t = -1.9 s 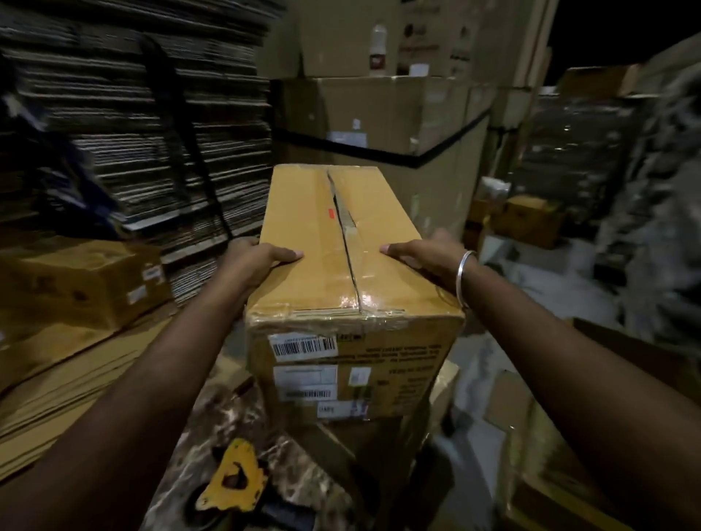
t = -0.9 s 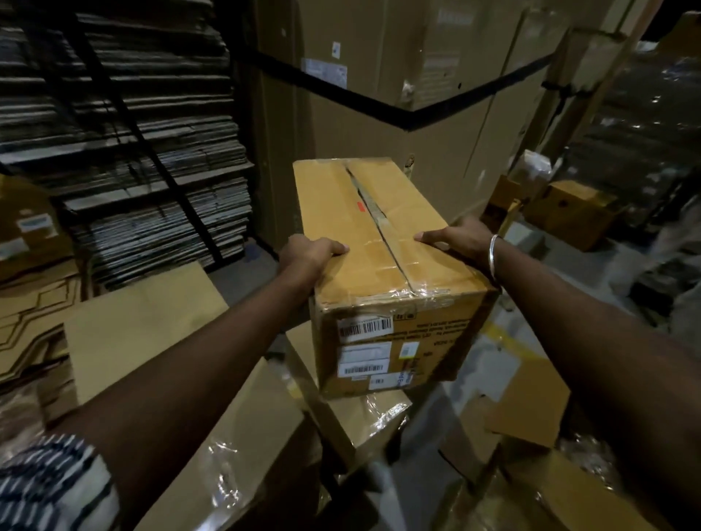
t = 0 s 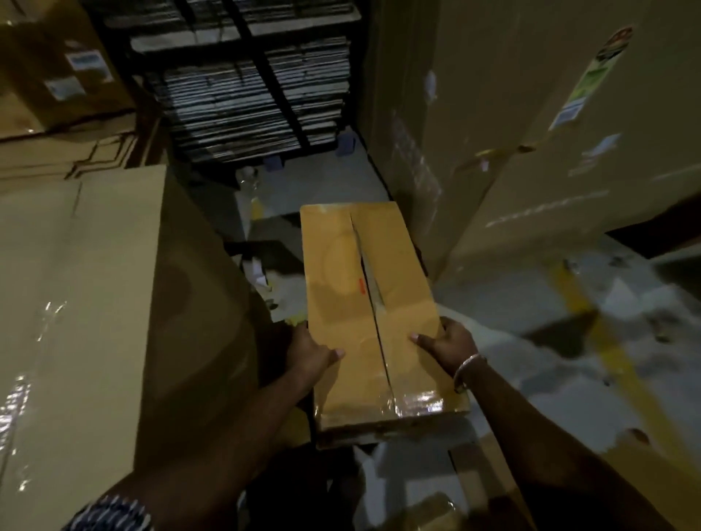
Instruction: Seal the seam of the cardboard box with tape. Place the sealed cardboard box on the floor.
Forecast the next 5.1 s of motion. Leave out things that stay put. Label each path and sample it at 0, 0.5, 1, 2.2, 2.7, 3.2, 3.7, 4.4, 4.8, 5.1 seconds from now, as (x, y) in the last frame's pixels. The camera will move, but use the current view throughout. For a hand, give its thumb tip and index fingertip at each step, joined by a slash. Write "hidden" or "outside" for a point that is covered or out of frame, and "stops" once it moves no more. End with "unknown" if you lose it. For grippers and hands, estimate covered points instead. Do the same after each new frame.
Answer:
long taped cardboard box with labels: (375, 317) (366, 327) (365, 328) (85, 463) hidden hidden hidden hidden hidden hidden
left hand: (345, 351)/(321, 329) (338, 378)/(311, 346) (340, 384)/(311, 349) outside outside outside outside outside outside outside
right hand: (409, 336)/(422, 329) (399, 364)/(414, 348) (400, 366)/(414, 349) outside outside outside outside outside outside outside

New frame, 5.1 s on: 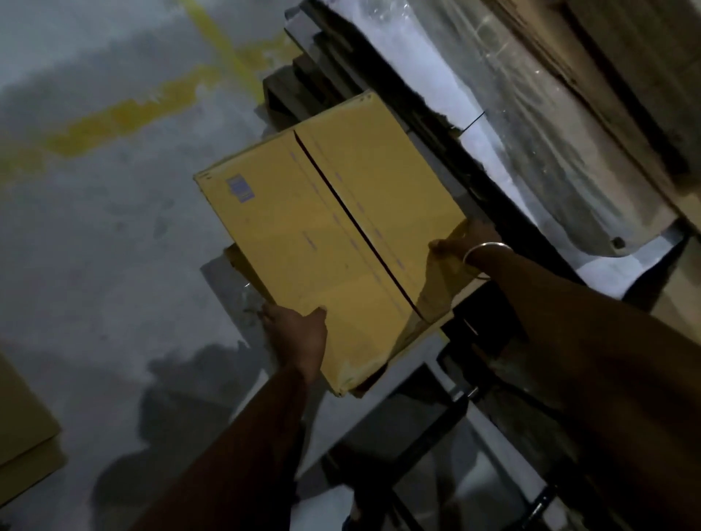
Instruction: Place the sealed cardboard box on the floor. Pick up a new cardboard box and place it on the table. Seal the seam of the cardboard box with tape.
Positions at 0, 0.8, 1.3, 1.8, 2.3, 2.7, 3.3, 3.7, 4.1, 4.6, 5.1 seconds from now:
wide yellow-brown cardboard box: (345, 239) (457, 209) hidden hidden outside outside outside stops
left hand: (322, 306)/(263, 301) (329, 211)/(248, 194) unknown
right hand: (430, 246)/(471, 223) (675, 202)/outside unknown

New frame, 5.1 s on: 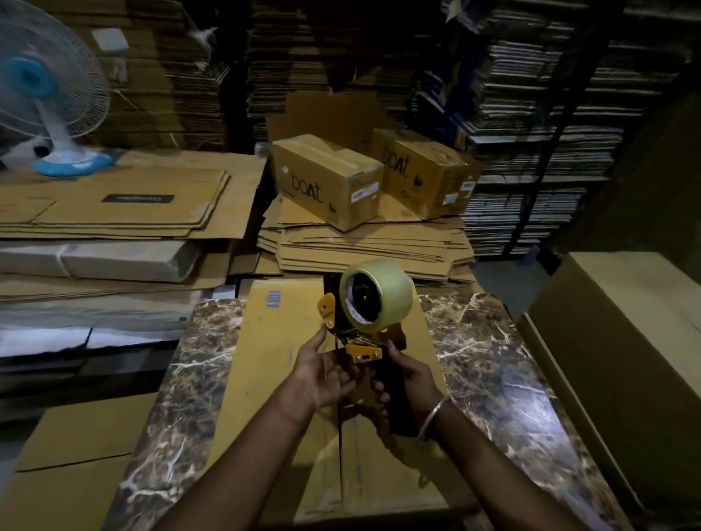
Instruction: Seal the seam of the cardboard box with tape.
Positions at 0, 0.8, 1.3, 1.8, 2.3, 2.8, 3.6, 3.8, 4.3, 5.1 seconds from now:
yellow and black tape dispenser: (372, 326) (360, 329) (349, 303) (351, 285) (348, 288) (343, 290) (339, 350) (339, 353) (341, 339) (347, 360)
left hand: (330, 327)/(362, 350) (322, 331)/(321, 336) (320, 279)/(323, 284) (334, 267)/(334, 272) (334, 268)/(336, 270) (326, 283)/(328, 284) (340, 281)/(328, 289) (344, 295)/(346, 285) (331, 325)/(347, 298) (342, 326)/(350, 289)
right hand: (383, 344)/(368, 370) (369, 343)/(364, 376) (352, 320)/(342, 346) (350, 302)/(340, 328) (348, 304)/(337, 327) (342, 304)/(334, 330) (342, 371)/(335, 405) (341, 373)/(338, 409) (344, 358)/(339, 380) (355, 382)/(353, 413)

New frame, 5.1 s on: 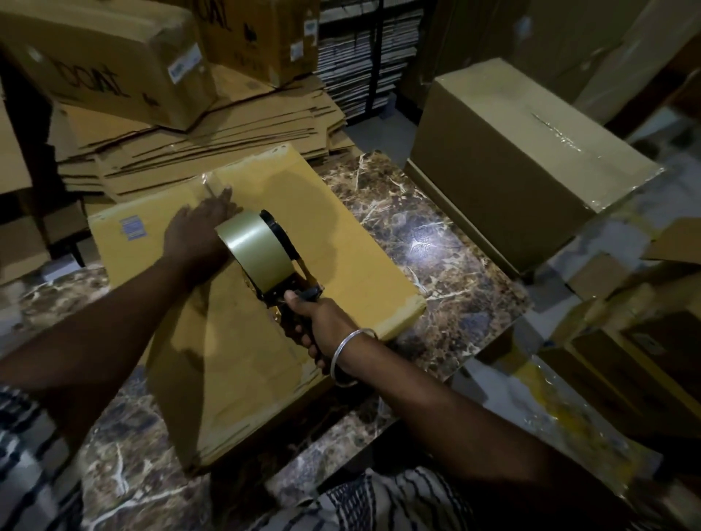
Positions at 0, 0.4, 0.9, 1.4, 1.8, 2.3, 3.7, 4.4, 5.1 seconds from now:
wide yellow-brown cardboard box: (254, 301) (254, 301) (254, 301) (264, 290) (248, 256) (246, 239) stops
yellow and black tape dispenser: (268, 274) (268, 273) (294, 287) (288, 294) (272, 251) (306, 285) (330, 318) (343, 313) (356, 343)
left hand: (242, 241)/(230, 194) (250, 256)/(247, 221) (253, 245)/(244, 211) (264, 281)/(265, 242) (253, 242)/(247, 217) (256, 244)/(248, 211) (278, 345)/(294, 296) (283, 300)/(295, 260) (311, 281)/(328, 263)
right hand: (287, 291)/(300, 322) (283, 288)/(296, 323) (306, 301)/(324, 346) (303, 310)/(310, 348) (283, 261)/(287, 303) (313, 303)/(328, 350) (347, 349)/(353, 378) (351, 346)/(358, 371) (367, 382)/(359, 355)

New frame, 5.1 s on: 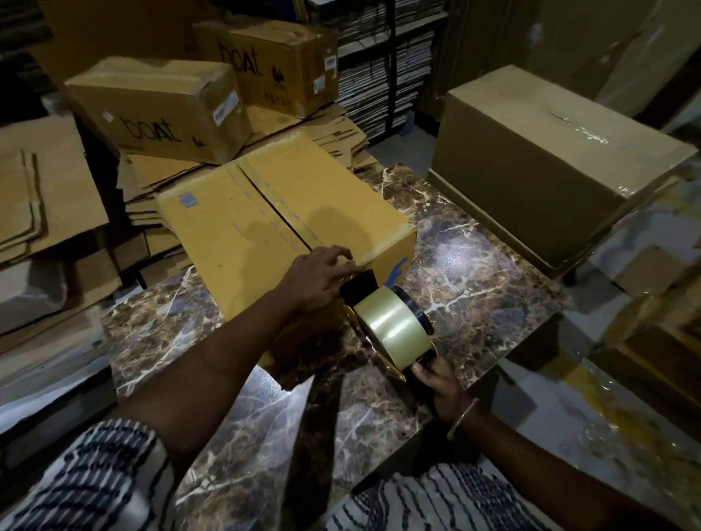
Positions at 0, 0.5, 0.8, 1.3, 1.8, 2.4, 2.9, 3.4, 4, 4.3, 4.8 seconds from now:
wide yellow-brown cardboard box: (287, 246) (287, 246) (287, 246) (287, 246) (287, 246) (284, 258) (278, 286) (303, 278) (313, 261) stops
yellow and black tape dispenser: (391, 334) (385, 326) (384, 321) (420, 303) (435, 294) (426, 255) (335, 254) (299, 275) (294, 305) (300, 299) (303, 298)
left hand: (346, 282)/(360, 266) (333, 291)/(362, 271) (332, 288)/(367, 267) (354, 287)/(361, 277) (355, 282)/(385, 240) (351, 305)/(367, 252) (315, 373)/(324, 325) (304, 354)/(241, 361) (304, 363)/(256, 364) (256, 373)/(266, 357) (263, 347)/(288, 339)
right hand: (404, 367)/(395, 348) (397, 355)/(392, 360) (395, 349)/(392, 355) (428, 330)/(421, 343) (443, 320)/(432, 335) (435, 277)/(421, 308) (346, 274)/(345, 313) (323, 286)/(326, 329) (327, 308)/(328, 355) (332, 301)/(336, 351) (334, 301)/(338, 352)

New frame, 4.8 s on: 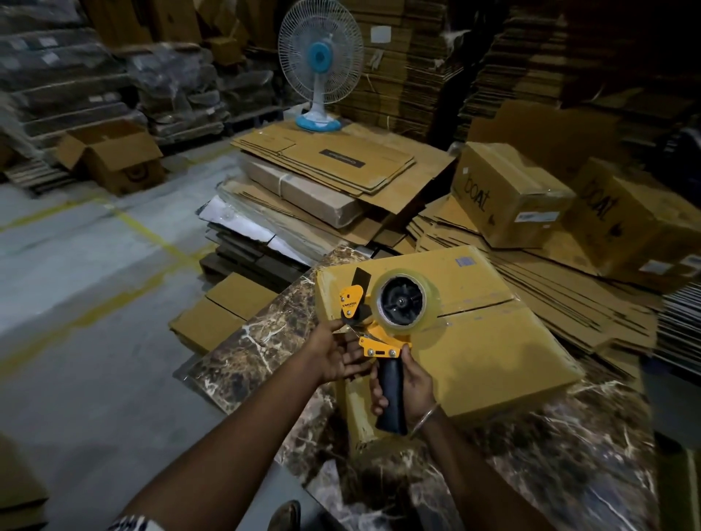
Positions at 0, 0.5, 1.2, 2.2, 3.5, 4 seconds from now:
yellow and black tape dispenser: (389, 326) (386, 327) (397, 324) (391, 324) (341, 280) (334, 280)
left hand: (349, 325)/(362, 339) (340, 327)/(350, 338) (354, 331)/(356, 336) (333, 326)/(338, 332) (319, 259)/(315, 264) (321, 265)/(317, 271)
right hand: (397, 347)/(367, 379) (394, 348)/(364, 380) (403, 347)/(370, 376) (399, 344)/(366, 377) (344, 288)/(340, 327) (338, 293)/(334, 330)

